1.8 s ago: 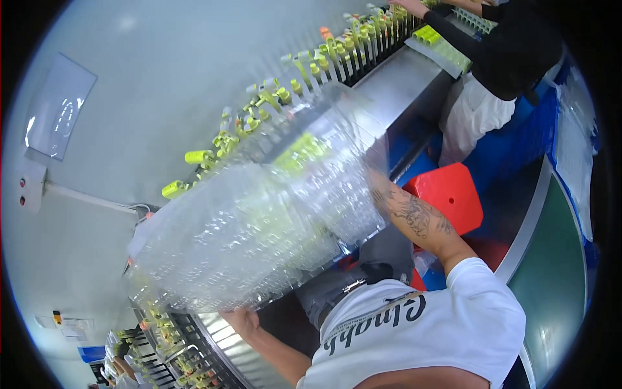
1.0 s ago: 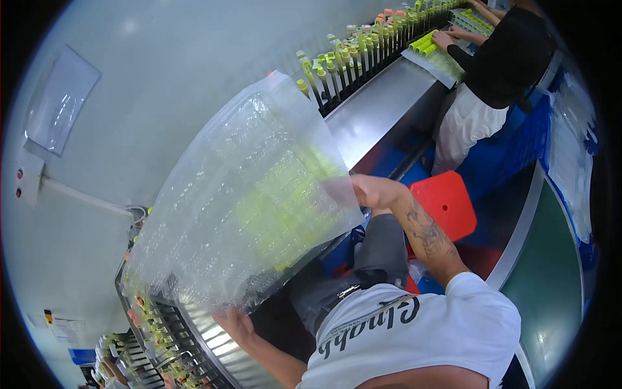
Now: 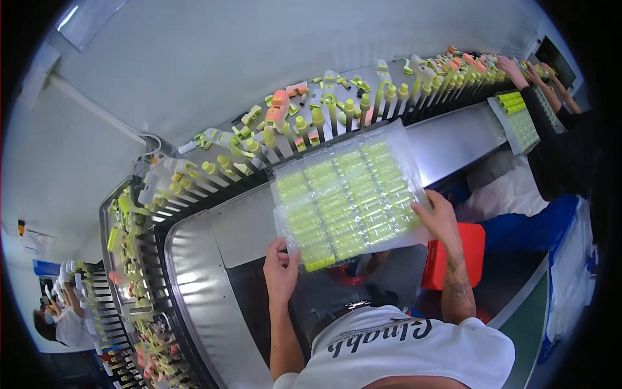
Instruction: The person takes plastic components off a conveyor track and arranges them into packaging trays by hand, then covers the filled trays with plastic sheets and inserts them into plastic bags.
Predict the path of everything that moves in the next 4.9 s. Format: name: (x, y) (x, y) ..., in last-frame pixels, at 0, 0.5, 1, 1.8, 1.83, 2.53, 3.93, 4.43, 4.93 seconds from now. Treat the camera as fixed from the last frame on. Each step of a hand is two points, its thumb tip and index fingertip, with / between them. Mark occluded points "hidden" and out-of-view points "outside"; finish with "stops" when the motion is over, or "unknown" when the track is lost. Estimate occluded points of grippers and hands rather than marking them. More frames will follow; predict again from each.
translucent white plastic sheet: (350, 199) (353, 196) (364, 213) stops
yellow-green plastic shell: hidden hidden hidden outside outside outside (333, 147) (335, 152) (335, 152)
yellow-green plastic shell: hidden hidden hidden (146, 358) (146, 358) hidden (347, 135) (362, 144) (362, 144)
left hand: (294, 249)/(282, 240) (291, 251)/(281, 244) (284, 283)/(275, 279) outside/(169, 386) outside outside (335, 151)/(322, 133) (291, 192)/(284, 182) (272, 111)/(262, 104)
right hand: (417, 203)/(423, 193) (422, 203)/(433, 197) (443, 194)/(447, 184) (367, 286)/(366, 275) (357, 296)/(354, 285) outside (353, 146)/(346, 129) (383, 161)/(382, 150) (361, 179)/(361, 165)

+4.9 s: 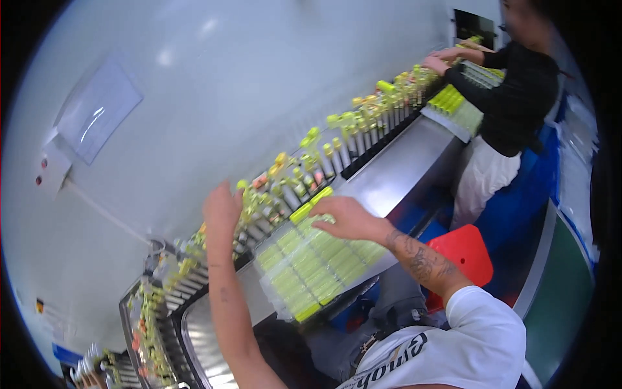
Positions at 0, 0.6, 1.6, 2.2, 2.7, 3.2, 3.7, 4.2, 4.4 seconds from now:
yellow-green plastic shell: hidden (190, 220) (292, 215) (303, 215) stops
yellow-green plastic shell: (386, 87) (386, 87) (302, 152) (319, 197) (319, 205) (324, 214) (326, 213) (332, 206) (332, 206)
yellow-green plastic shell: hidden hidden (384, 81) (384, 81) (384, 81) (384, 81) (384, 81) (384, 81) (375, 97)
left hand: (238, 195)/(230, 192) (191, 230)/(190, 226) (303, 223)/(292, 208) (302, 229)/(294, 218) (300, 229)/(295, 220) (299, 230)/(295, 221) (294, 223)/(292, 219) (285, 224)/(282, 219) (253, 218)/(252, 214)
right hand: (316, 224)/(315, 214) (337, 188)/(336, 180) (304, 164)/(301, 148) (325, 203)/(315, 195) (326, 207)/(314, 200) (333, 217)/(328, 211) (335, 212)/(331, 208) (293, 182)/(293, 176) (249, 189)/(248, 181)

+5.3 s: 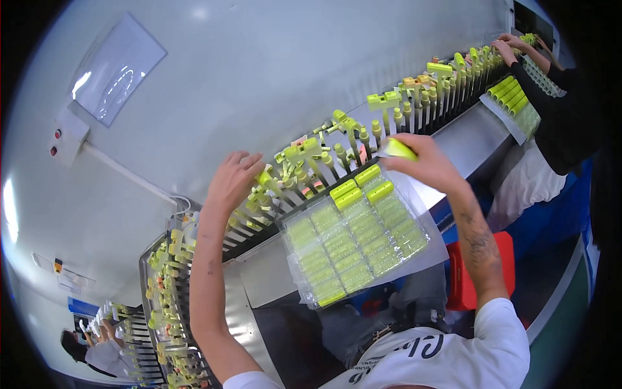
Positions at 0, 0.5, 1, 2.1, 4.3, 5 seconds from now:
yellow-green plastic shell: (400, 149) (436, 155) (415, 166) (380, 175) stops
yellow-green plastic shell: (265, 179) (232, 185) (314, 207) (362, 198) stops
yellow-green plastic shell: hidden (472, 59) (472, 59) (472, 59) (387, 195) (393, 194)
left hand: (251, 177)/(260, 161) (223, 201)/(220, 192) (304, 222)/(295, 203) (331, 194)/(325, 186) (344, 222)/(338, 210) (349, 239)/(349, 229)
right hand: (385, 160)/(386, 146) (422, 162)/(414, 153) (405, 179)/(403, 158) (392, 174)/(390, 159) (395, 190)/(390, 177) (408, 168)/(406, 156)

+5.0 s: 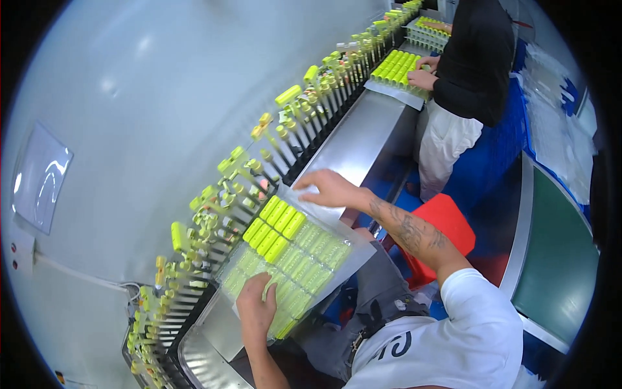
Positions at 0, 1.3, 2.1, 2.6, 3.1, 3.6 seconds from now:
yellow-green plastic shell: (288, 94) (312, 167) (372, 225) (311, 225) (298, 241) (297, 240)
yellow-green plastic shell: (311, 74) (311, 74) (205, 207) (259, 265) (283, 263) (282, 259)
left hand: (271, 287)/(267, 278) (236, 178)/(223, 163) (212, 222)/(202, 208) (270, 270)/(255, 255) (280, 272)/(267, 258) (279, 273)/(270, 264)
right hand: (300, 198)/(295, 187) (307, 187)/(302, 176) (375, 228)/(366, 220) (321, 231)/(310, 213) (311, 235)/(298, 226) (309, 231)/(302, 221)

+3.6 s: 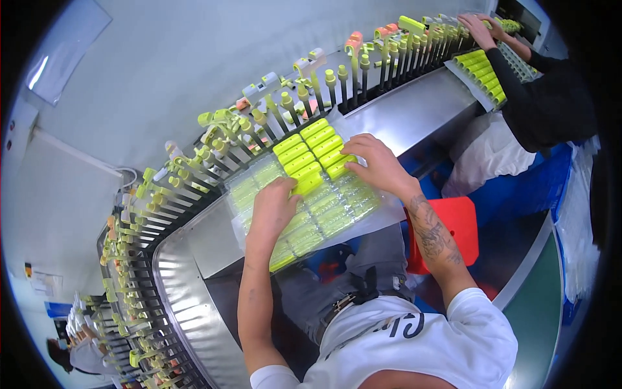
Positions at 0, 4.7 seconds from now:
left hand: (298, 199)/(293, 186) outside
right hand: (350, 166)/(346, 153) (370, 162)/(375, 141)

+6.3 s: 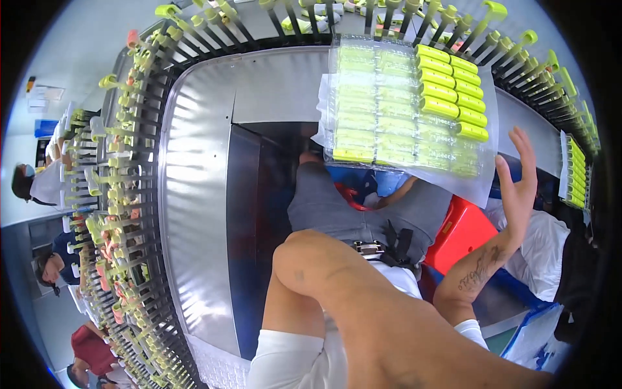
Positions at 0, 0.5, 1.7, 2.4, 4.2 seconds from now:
yellow-green plastic shell: hidden hidden hidden outside (439, 121)
left hand: outside (451, 365)/(483, 341) (458, 196)/(466, 185) outside (394, 116)/(397, 93)
right hand: (499, 160)/(509, 134) (498, 170)/(506, 146) (497, 160)/(507, 135) outside (533, 135)/(549, 101)

